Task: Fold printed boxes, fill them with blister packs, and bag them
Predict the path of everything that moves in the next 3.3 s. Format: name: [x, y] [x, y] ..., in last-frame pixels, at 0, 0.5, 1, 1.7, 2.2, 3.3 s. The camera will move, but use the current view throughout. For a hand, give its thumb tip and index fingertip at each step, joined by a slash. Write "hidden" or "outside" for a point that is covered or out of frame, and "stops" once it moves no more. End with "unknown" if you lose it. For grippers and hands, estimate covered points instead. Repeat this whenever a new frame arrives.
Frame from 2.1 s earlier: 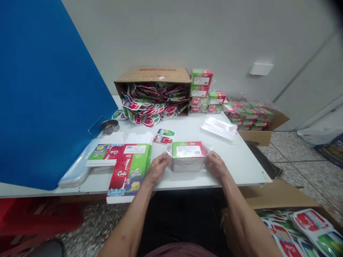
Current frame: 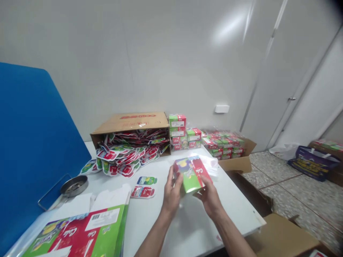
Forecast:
red and green printed box in clear bag: [191, 174] [193, 144] [194, 129] stops
printed Cola folding box with white inside: [99, 230] [99, 230] [99, 230] [99, 230] [99, 230] [111, 250]
left hand: [181, 176]/[172, 166] [179, 201]/[179, 197] [181, 201]/[181, 197] [99, 231]/[93, 222] [81, 219]/[47, 226] [66, 211]/[52, 217]

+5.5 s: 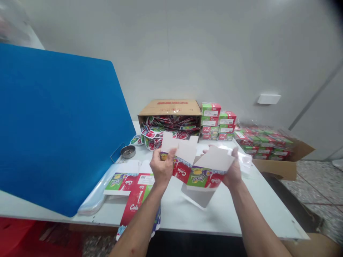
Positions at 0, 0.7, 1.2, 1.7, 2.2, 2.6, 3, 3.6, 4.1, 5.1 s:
printed Cola folding box with white inside: [197, 170] [211, 169] [208, 170] [224, 194] [214, 193] [209, 184] [208, 176] [208, 174] [207, 176] [207, 187]
left hand: [174, 149]/[168, 151] [199, 188]/[185, 151] [207, 190]/[180, 146] [227, 217]/[196, 175] [229, 225]/[206, 189] [199, 193]/[197, 193] [199, 186]/[200, 188] [200, 178]/[198, 167] [197, 177]/[192, 164] [198, 173]/[196, 169]
right hand: [232, 147]/[208, 149] [233, 155]/[215, 153] [220, 146]/[210, 149] [262, 198]/[233, 181] [236, 170]/[227, 179] [232, 163]/[225, 164] [209, 198]/[207, 178] [205, 197]/[204, 186] [207, 199]/[205, 191] [217, 172]/[211, 174]

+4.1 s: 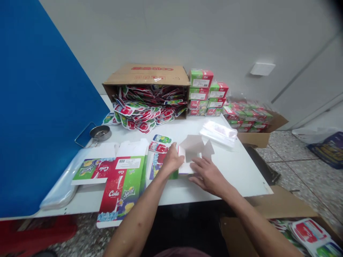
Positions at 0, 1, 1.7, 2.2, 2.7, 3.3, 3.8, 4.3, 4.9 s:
printed Cola folding box with white inside: [193, 154] [193, 165] [192, 165] [199, 163] [199, 165] [204, 155] [208, 152] stops
red cola blister pack: [158, 148] [158, 148] [158, 148] [158, 148] [158, 148] [163, 150] [166, 151] [162, 160] [157, 175]
bunch of red and green blister packs: hidden hidden hidden hidden hidden hidden [147, 118] [148, 117] [160, 155]
left hand: [183, 157]/[178, 144] [184, 154]/[182, 150] [184, 153]/[184, 153] [185, 176]/[184, 166] [183, 158]/[187, 161] [164, 153]/[168, 142] [164, 155]/[167, 151] [168, 161]/[171, 158] [164, 174]/[163, 170]
right hand: [193, 179]/[191, 172] [204, 152]/[198, 153] [194, 156]/[196, 149] [208, 179]/[211, 158] [204, 187]/[202, 176] [205, 166]/[205, 165] [157, 117]/[157, 123] [148, 115]/[151, 117] [164, 151]/[163, 151]

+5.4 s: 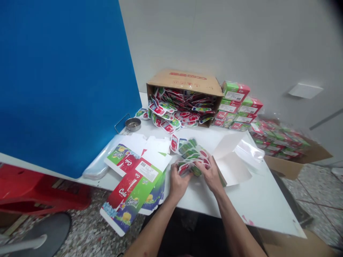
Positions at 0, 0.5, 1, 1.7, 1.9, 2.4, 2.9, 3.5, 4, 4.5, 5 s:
bunch of red and green blister packs: [192, 160] [196, 171] [196, 170] [195, 171] [194, 171] [193, 175] [191, 173] [195, 170] [191, 171] [195, 171] [195, 171]
right hand: [199, 162]/[203, 151] [208, 174]/[206, 159] [196, 175]/[207, 158] [205, 177]/[205, 167] [203, 175]/[202, 170] [203, 172]/[201, 173] [199, 165]/[198, 166] [205, 163]/[206, 164] [200, 168]/[197, 167] [206, 163]/[202, 161] [222, 140]/[219, 139]

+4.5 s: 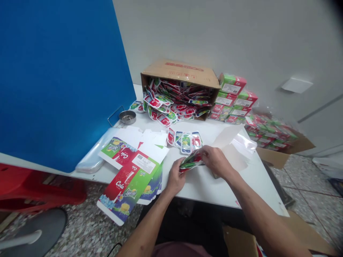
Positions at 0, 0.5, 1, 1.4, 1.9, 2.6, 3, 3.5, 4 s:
bunch of red and green blister packs: [192, 161] [192, 162] [192, 161] [192, 159] [192, 159] [191, 168] [191, 165] stops
left hand: [187, 168]/[187, 158] [187, 166]/[187, 161] [188, 167]/[187, 162] [188, 165]/[186, 159] [187, 166]/[185, 158] [189, 173]/[187, 166] [188, 169]/[186, 165] [190, 170]/[183, 159] [189, 170]/[186, 165]
right hand: [203, 154]/[199, 152] [219, 131]/[216, 130] [195, 144]/[194, 146] [199, 151]/[195, 153] [198, 152]/[194, 153] unknown

